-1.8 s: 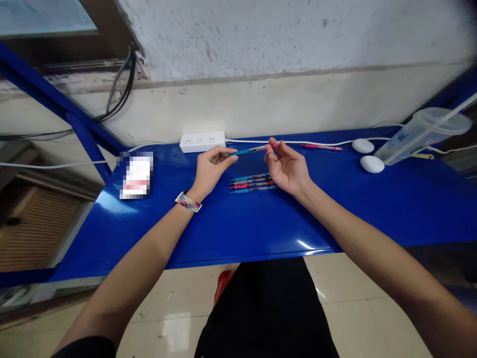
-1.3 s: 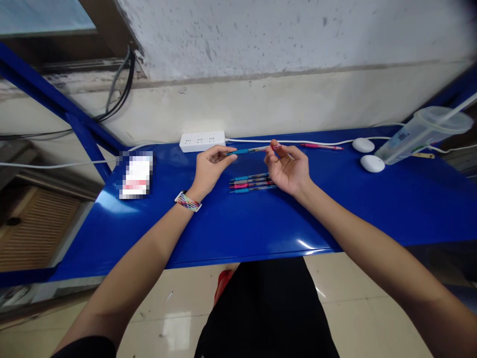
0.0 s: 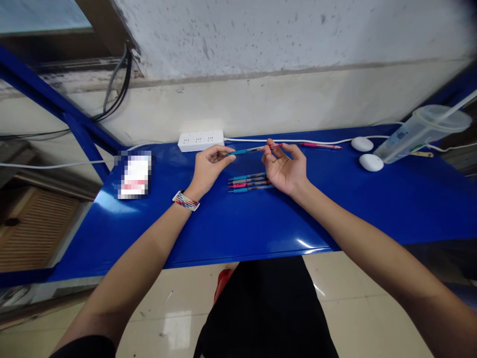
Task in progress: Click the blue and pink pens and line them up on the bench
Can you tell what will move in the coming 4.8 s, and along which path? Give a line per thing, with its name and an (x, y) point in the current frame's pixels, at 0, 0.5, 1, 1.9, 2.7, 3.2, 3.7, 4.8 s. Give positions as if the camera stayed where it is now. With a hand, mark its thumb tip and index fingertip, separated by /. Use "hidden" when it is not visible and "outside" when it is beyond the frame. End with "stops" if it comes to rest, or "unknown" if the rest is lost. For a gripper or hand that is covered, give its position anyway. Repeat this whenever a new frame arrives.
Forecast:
blue pen with pink clicker: (251, 150) (251, 150) (250, 151) (251, 169) (251, 173) stops
blue pen with blue clicker: (251, 188) (251, 188) (251, 188) (251, 188) (251, 188) (251, 188) (251, 188) (254, 171)
left hand: (236, 158)/(234, 153) (236, 158)/(234, 153) (237, 158)/(235, 154) (239, 170)/(242, 172) (238, 160)/(241, 164) (237, 157)/(241, 164) (237, 157)/(242, 165) (245, 159)/(247, 167)
right hand: (279, 144)/(267, 147) (277, 145)/(267, 147) (277, 145)/(269, 145) (268, 168)/(262, 169) (266, 159)/(261, 157) (262, 158)/(255, 161) (260, 164)/(254, 166) (251, 174)/(252, 175)

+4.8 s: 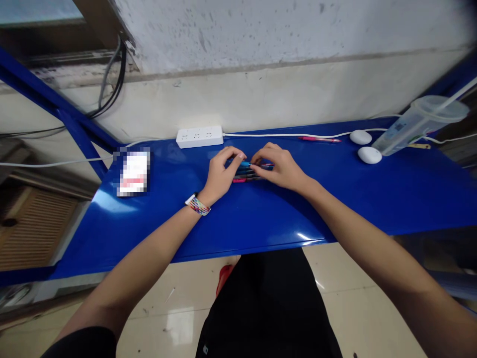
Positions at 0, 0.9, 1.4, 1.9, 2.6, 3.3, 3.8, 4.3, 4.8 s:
blue pen with blue clicker: (253, 165) (249, 150) (246, 147) (249, 145) (255, 140) (254, 140) (249, 145) stops
left hand: (244, 154)/(246, 161) (229, 142)/(232, 160) (237, 151)/(231, 137) (228, 141)/(228, 162) (227, 148)/(227, 142) (226, 149)/(227, 142) (231, 150)/(232, 146) (233, 145)/(229, 157) (233, 148)/(234, 143)
right hand: (251, 168)/(252, 170) (262, 148)/(261, 146) (266, 143)/(266, 143) (272, 144)/(271, 139) (280, 140)/(279, 137) (281, 139)/(280, 135) (271, 144)/(270, 140) (267, 146)/(265, 142) (266, 146)/(265, 143)

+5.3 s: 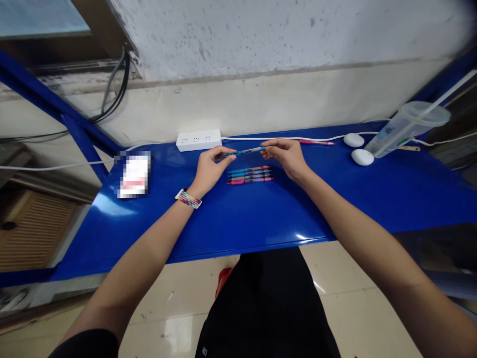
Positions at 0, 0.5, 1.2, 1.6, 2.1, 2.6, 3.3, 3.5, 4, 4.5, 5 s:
blue pen with blue clicker: (246, 151) (248, 146) (249, 146) (250, 146) (250, 147) (252, 148) (252, 147) (252, 146) (251, 146) (252, 146) (250, 164)
left hand: (235, 157)/(237, 154) (233, 153)/(232, 147) (236, 155)/(234, 149) (237, 155)/(236, 149) (238, 156)/(238, 150) (239, 157)/(238, 152) (239, 156)/(237, 151) (239, 156)/(237, 151) (238, 156)/(237, 150) (237, 155)/(236, 151) (236, 163)/(238, 163)
right hand: (265, 150)/(262, 146) (272, 139)/(257, 138) (270, 142)/(258, 138) (271, 141)/(260, 138) (274, 140)/(260, 137) (272, 140)/(261, 136) (271, 138)/(260, 134) (274, 136)/(260, 136) (274, 135)/(259, 133) (273, 132)/(259, 138) (264, 163)/(261, 163)

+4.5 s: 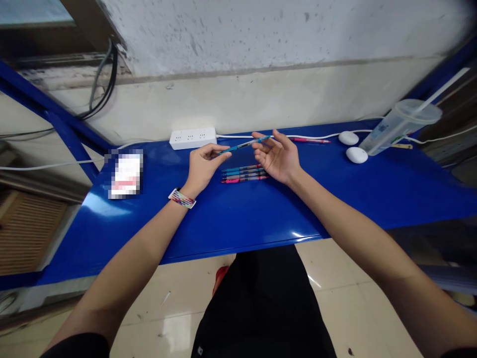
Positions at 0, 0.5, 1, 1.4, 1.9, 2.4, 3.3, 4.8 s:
blue pen with blue clicker: (244, 144) (244, 163) (244, 165) stops
pink pen: (244, 179) (244, 179) (244, 179) (244, 179) (244, 179) (244, 179) (245, 161) (238, 147)
left hand: (232, 154)/(230, 149) (231, 161)/(233, 162) (232, 164)/(234, 166) (232, 156)/(234, 157) (231, 154)/(237, 159) (228, 154)/(233, 161) (242, 162)/(244, 161) (227, 150)/(222, 149)
right hand: (268, 130)/(254, 136) (259, 162)/(256, 162) (260, 162)/(256, 164) (259, 147)/(255, 151) (253, 153)/(247, 156) (242, 174)/(247, 180) (244, 162)/(247, 161) (257, 143)/(257, 143)

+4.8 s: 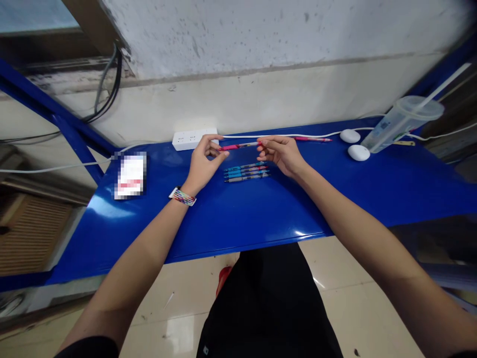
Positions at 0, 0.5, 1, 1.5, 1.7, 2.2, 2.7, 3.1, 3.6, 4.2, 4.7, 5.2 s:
pink pen: (241, 146) (241, 146) (245, 141) (246, 141) (247, 140) (248, 139) (249, 140) (247, 149) (245, 149) stops
left hand: (229, 149)/(225, 148) (229, 153)/(225, 151) (220, 148)/(222, 141) (222, 149)/(221, 143) (221, 149)/(220, 142) (219, 148)/(218, 142) (220, 149)/(219, 143) (231, 153)/(232, 158) (232, 152)/(232, 147) (233, 156)/(233, 158) (233, 156)/(231, 154) (231, 153)/(233, 151)
right hand: (259, 142)/(259, 143) (262, 142)/(260, 141) (271, 136)/(269, 138) (273, 136)/(270, 135) (274, 137)/(270, 135) (276, 138)/(273, 134) (277, 141)/(273, 134) (263, 144)/(263, 143) (262, 144)/(260, 142) (261, 146)/(259, 144) (259, 144)/(258, 146) (258, 141)/(257, 145)

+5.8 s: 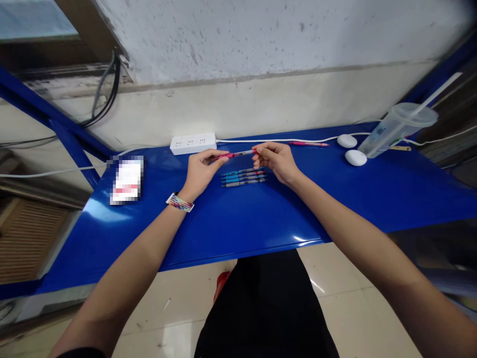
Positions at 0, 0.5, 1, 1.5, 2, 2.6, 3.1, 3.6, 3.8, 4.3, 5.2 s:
pink pen: (240, 153) (240, 151) (242, 150) (242, 149) (242, 151) (242, 151) (240, 149) (241, 150) (240, 149) (238, 148) (244, 166)
left hand: (229, 158)/(230, 154) (228, 157)/(228, 152) (231, 158)/(229, 153) (230, 158)/(229, 153) (232, 159)/(230, 154) (232, 158)/(231, 153) (230, 155)/(228, 151) (230, 157)/(229, 152) (229, 155)/(228, 151) (228, 156)/(226, 153) (231, 168)/(234, 167)
right hand: (255, 147)/(254, 151) (263, 141)/(249, 144) (266, 141)/(251, 139) (267, 139)/(250, 141) (264, 143)/(254, 143) (266, 142)/(255, 140) (266, 139)/(250, 141) (262, 142)/(252, 142) (267, 138)/(250, 140) (257, 151)/(249, 139) (260, 164)/(253, 164)

